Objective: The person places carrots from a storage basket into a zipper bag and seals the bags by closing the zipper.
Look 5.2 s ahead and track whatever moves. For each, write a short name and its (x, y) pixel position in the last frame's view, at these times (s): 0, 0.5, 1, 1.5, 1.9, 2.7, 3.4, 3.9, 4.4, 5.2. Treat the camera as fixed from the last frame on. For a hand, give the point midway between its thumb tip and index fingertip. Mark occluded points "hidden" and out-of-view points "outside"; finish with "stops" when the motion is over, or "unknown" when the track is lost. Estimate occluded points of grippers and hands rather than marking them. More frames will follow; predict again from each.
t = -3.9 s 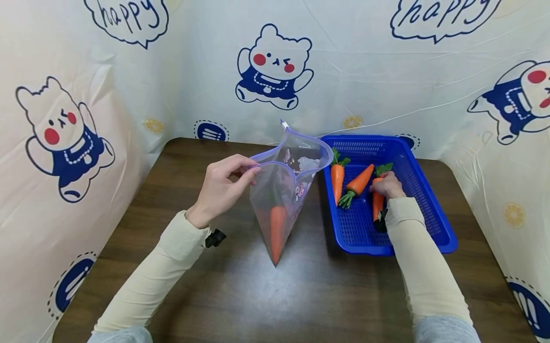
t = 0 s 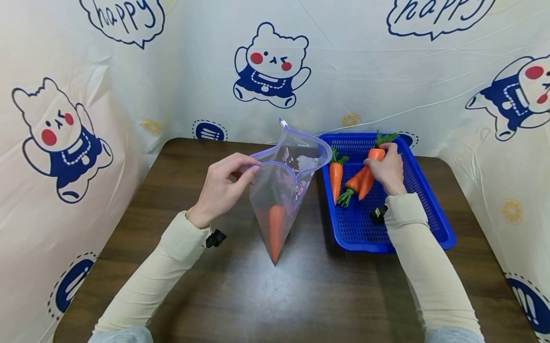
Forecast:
orange carrot with green leaves: (370, 172) (367, 168) (365, 162) (364, 156) (362, 149) (368, 131) (365, 123) (357, 118) (346, 120) (330, 119)
right hand: (368, 152) (367, 148) (367, 143) (368, 137) (367, 131) (378, 113) (377, 106) (368, 101) (355, 98) (335, 97)

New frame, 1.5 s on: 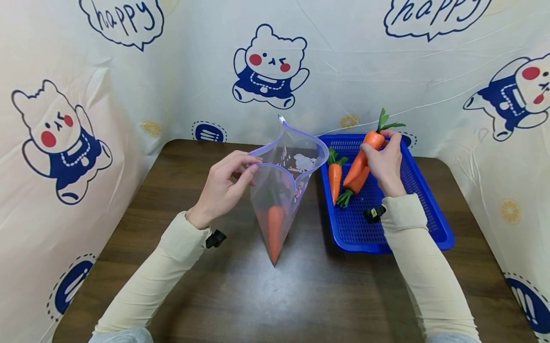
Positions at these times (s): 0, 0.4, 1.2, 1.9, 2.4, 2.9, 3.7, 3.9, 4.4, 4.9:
orange carrot with green leaves: (363, 156) (361, 149) (366, 131) (363, 123) (355, 119) (344, 120) (328, 120) (325, 121) (314, 130) (307, 135)
right hand: (366, 137) (365, 131) (376, 114) (375, 106) (366, 101) (353, 98) (333, 98) (328, 99) (315, 104) (308, 110)

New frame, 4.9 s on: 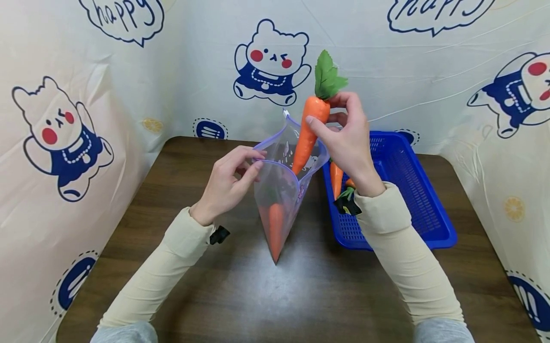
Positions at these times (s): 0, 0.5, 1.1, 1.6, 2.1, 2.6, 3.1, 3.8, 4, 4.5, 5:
orange carrot with green leaves: (308, 132) (304, 141) (300, 149) (279, 192) (273, 197) (272, 196) (270, 201) (272, 203) (272, 203) (271, 203) (268, 205)
left hand: (255, 163) (254, 163) (254, 163) (253, 163) (249, 161) (246, 156) (247, 156) (248, 158) (248, 158) (246, 159) (243, 162)
right hand: (310, 107) (304, 115) (298, 122) (307, 125) (306, 142) (308, 136) (307, 138) (311, 139) (311, 139) (323, 129) (336, 121)

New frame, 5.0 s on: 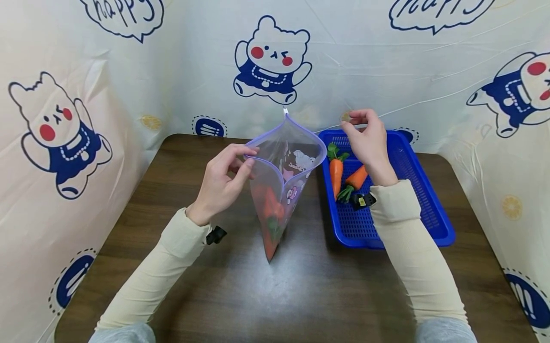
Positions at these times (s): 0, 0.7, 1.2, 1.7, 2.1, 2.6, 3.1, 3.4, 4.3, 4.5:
right hand: (338, 118) (339, 135) (333, 148) (327, 157) (328, 159) (326, 162) (326, 165) (327, 168) (322, 168) (322, 169)

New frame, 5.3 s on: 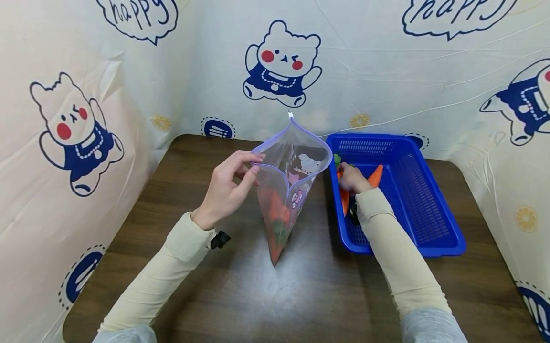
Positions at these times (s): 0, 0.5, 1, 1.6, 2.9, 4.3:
orange carrot with green leaves: (345, 194) (345, 195) (346, 194) (348, 187) (347, 162) (359, 140)
right hand: (330, 176) (330, 177) (333, 175) (336, 168) (336, 141) (363, 116)

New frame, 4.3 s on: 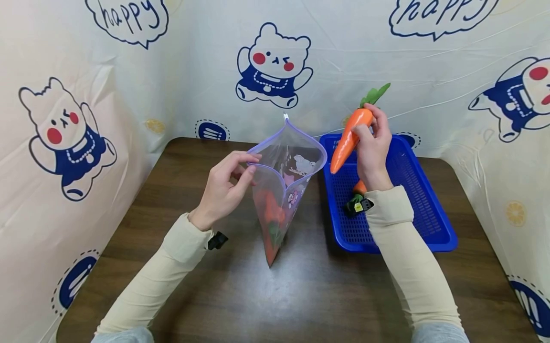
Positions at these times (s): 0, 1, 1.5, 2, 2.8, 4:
orange carrot with green leaves: (350, 139) (351, 128) (343, 124) (336, 124) (316, 128) (301, 146)
right hand: (353, 115) (360, 104) (351, 99) (342, 101) (316, 104) (295, 121)

